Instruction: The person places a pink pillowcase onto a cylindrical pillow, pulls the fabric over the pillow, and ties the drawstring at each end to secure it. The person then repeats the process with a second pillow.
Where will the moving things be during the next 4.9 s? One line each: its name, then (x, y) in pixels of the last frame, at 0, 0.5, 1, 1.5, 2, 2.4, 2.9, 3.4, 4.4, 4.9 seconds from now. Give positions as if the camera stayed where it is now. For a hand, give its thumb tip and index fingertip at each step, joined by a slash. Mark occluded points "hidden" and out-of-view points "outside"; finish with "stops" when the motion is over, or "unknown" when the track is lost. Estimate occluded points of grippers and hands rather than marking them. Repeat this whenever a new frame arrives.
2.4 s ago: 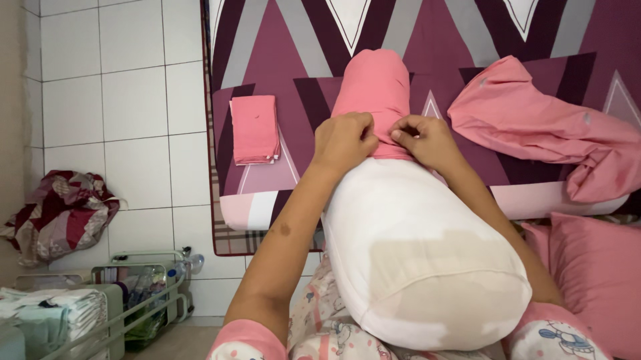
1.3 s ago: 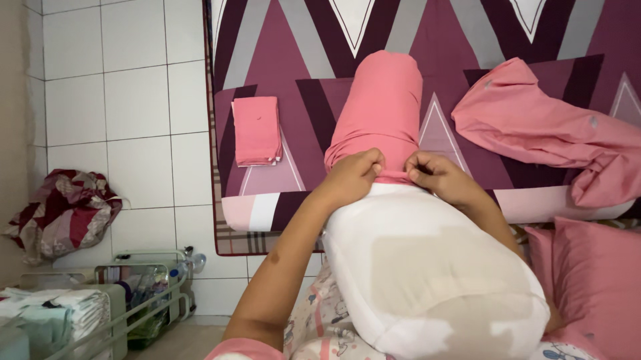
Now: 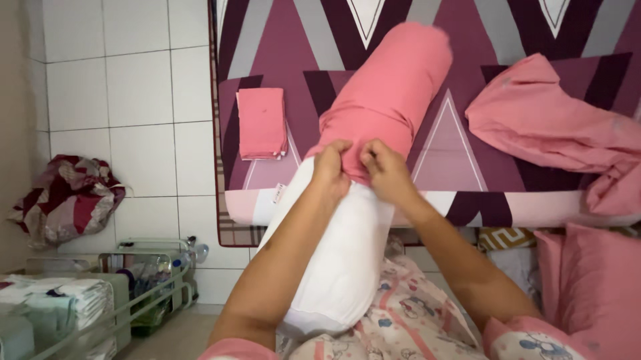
white cylindrical bolster pillow: (335, 250) (321, 224) (320, 209) (275, 224) (265, 254) (224, 228) (266, 202) (282, 205) (273, 239) (304, 274)
pink drawstring bolster pillowcase: (386, 100) (422, 108) (437, 106) (405, 130) (393, 228) (438, 169) (437, 171) (430, 163) (414, 166) (423, 176)
left hand: (347, 140)/(348, 138) (394, 169)/(386, 159) (403, 175)/(390, 155) (364, 249)/(378, 211) (346, 294)/(356, 267) (337, 214)/(317, 176) (346, 229)/(369, 217) (389, 271)/(376, 273) (321, 194)/(321, 178) (342, 195)/(341, 179)
right hand: (365, 153)/(367, 153) (443, 104)/(438, 110) (485, 74)/(480, 73) (479, 95)/(486, 63) (390, 196)/(387, 187) (407, 210)/(410, 201) (463, 170)/(472, 164) (389, 185)/(379, 167) (375, 198)/(372, 201) (346, 227)/(348, 230)

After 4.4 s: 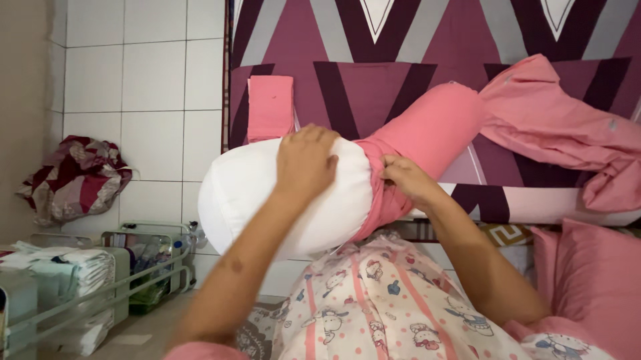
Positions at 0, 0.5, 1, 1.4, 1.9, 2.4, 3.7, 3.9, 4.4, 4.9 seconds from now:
white cylindrical bolster pillow: (285, 200) (312, 234) (309, 234) (299, 213) (310, 201) (362, 196) (391, 202) (409, 207) (376, 238) (367, 218)
pink drawstring bolster pillowcase: (421, 140) (429, 146) (420, 157) (416, 150) (428, 148) (427, 68) (414, 85) (427, 67) (428, 119) (390, 103)
left hand: (334, 155)/(335, 140) (352, 164)/(352, 150) (371, 199)/(392, 191) (420, 231)/(410, 228) (416, 242)/(421, 226) (386, 107)/(388, 92) (360, 115)/(353, 115) (405, 117)/(414, 94) (362, 146)/(372, 129) (331, 142)/(324, 136)
right hand: (383, 171)/(380, 174) (355, 191)/(356, 193) (439, 153)/(449, 166) (406, 158)/(411, 171) (477, 111)/(471, 113) (432, 141)/(440, 112) (448, 171)/(460, 148) (440, 132)/(448, 117) (412, 213)/(418, 204) (412, 206)/(415, 195)

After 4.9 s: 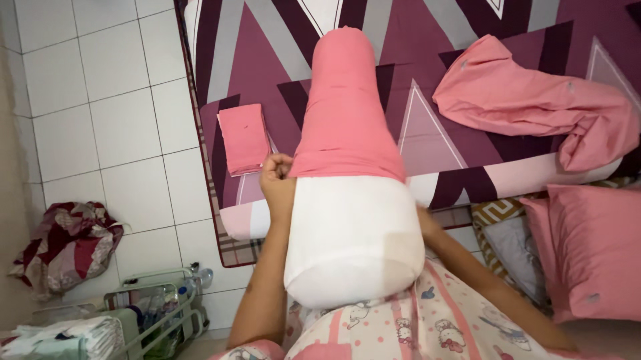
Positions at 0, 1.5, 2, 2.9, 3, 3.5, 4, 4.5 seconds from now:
white cylindrical bolster pillow: (353, 230) (336, 181) (345, 169) (397, 244) (396, 243) (394, 229) (403, 235) (438, 220)
pink drawstring bolster pillowcase: (348, 115) (329, 63) (325, 57) (356, 129) (353, 126) (359, 114) (365, 120) (359, 127)
left hand: (299, 165)/(291, 161) (334, 207)/(332, 199) (236, 196)/(230, 181) (404, 217)/(386, 199) (398, 220)/(380, 190) (357, 185)/(346, 162) (376, 175)/(366, 177) (388, 194)/(386, 188)
right hand: (394, 207)/(394, 196) (367, 168)/(363, 164) (399, 107)/(403, 91) (399, 209)/(398, 199) (404, 199)/(403, 188) (419, 182)/(421, 177) (428, 186)/(435, 169) (380, 233)/(383, 199)

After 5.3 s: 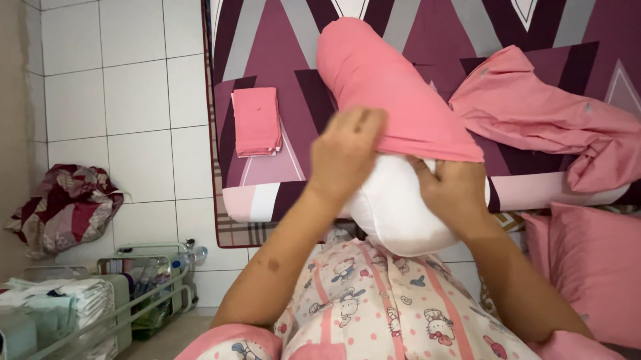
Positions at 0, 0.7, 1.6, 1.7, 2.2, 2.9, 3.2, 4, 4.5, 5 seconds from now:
white cylindrical bolster pillow: (401, 200) (403, 158) (449, 91) (458, 96) (480, 83) (450, 116) (426, 149) (366, 217) (386, 220) (390, 241)
pink drawstring bolster pillowcase: (396, 95) (368, 70) (333, 47) (343, 41) (367, 78) (357, 86) (347, 99) (350, 115) (368, 118) (365, 133)
left hand: (371, 142)/(383, 120) (350, 160)/(356, 164) (369, 55)/(358, 77) (388, 51)/(367, 78) (398, 118)/(399, 126) (372, 124)/(368, 130) (404, 144)/(391, 155) (369, 170)/(334, 183) (327, 194)/(332, 185) (374, 219)/(379, 202)
right hand: (410, 158)/(421, 150) (442, 94)/(451, 97) (526, 86)/(527, 91) (494, 152)/(519, 119) (470, 132)/(490, 117) (418, 158)/(443, 143) (371, 185)/(390, 157) (395, 203)/(407, 169) (491, 189)/(483, 176) (464, 218)/(455, 214)

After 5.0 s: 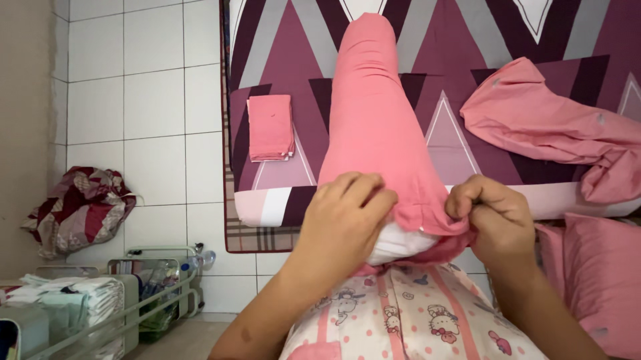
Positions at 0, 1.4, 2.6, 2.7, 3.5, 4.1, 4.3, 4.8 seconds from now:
white cylindrical bolster pillow: (399, 243) (381, 247) (380, 244) (383, 241) (424, 174) (423, 201) (423, 213) hidden
pink drawstring bolster pillowcase: (376, 135) (386, 128) (392, 129) (395, 124) (395, 131) (411, 135) (451, 130) (438, 122)
left hand: (383, 220)/(389, 203) (394, 212)/(375, 168) (374, 197)/(382, 176) (376, 197)/(388, 174) (398, 223)/(416, 194) (452, 235)/(456, 201) (463, 159)/(467, 113) (429, 180)/(439, 175)
right hand: (473, 222)/(464, 218) (410, 151)/(402, 140) (399, 206)/(401, 166) (397, 208)/(390, 179) (525, 50)/(514, 50) outside outside outside

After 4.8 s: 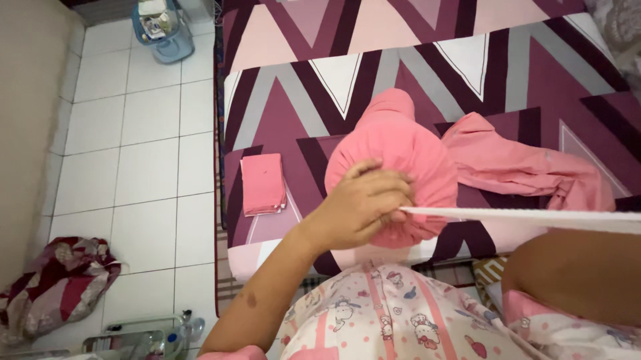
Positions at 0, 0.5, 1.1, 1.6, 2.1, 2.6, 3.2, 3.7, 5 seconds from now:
pink drawstring bolster pillowcase: (391, 160) (386, 180) stops
left hand: (395, 210)/(404, 206) (405, 263)/(396, 249) (335, 230)/(349, 241) (387, 243)/(410, 233) (399, 244)/(389, 230) (386, 256)/(391, 241) (364, 280)/(361, 272) (354, 289)/(339, 268) (381, 260)/(377, 267)
right hand: (548, 71)/(558, 31) (453, 207)/(436, 196) (514, 228)/(497, 249) (433, 266)/(415, 250) (415, 246)/(413, 238) (420, 241)/(414, 235) (464, 234)/(455, 223) (445, 258)/(439, 245) (406, 278)/(404, 257)

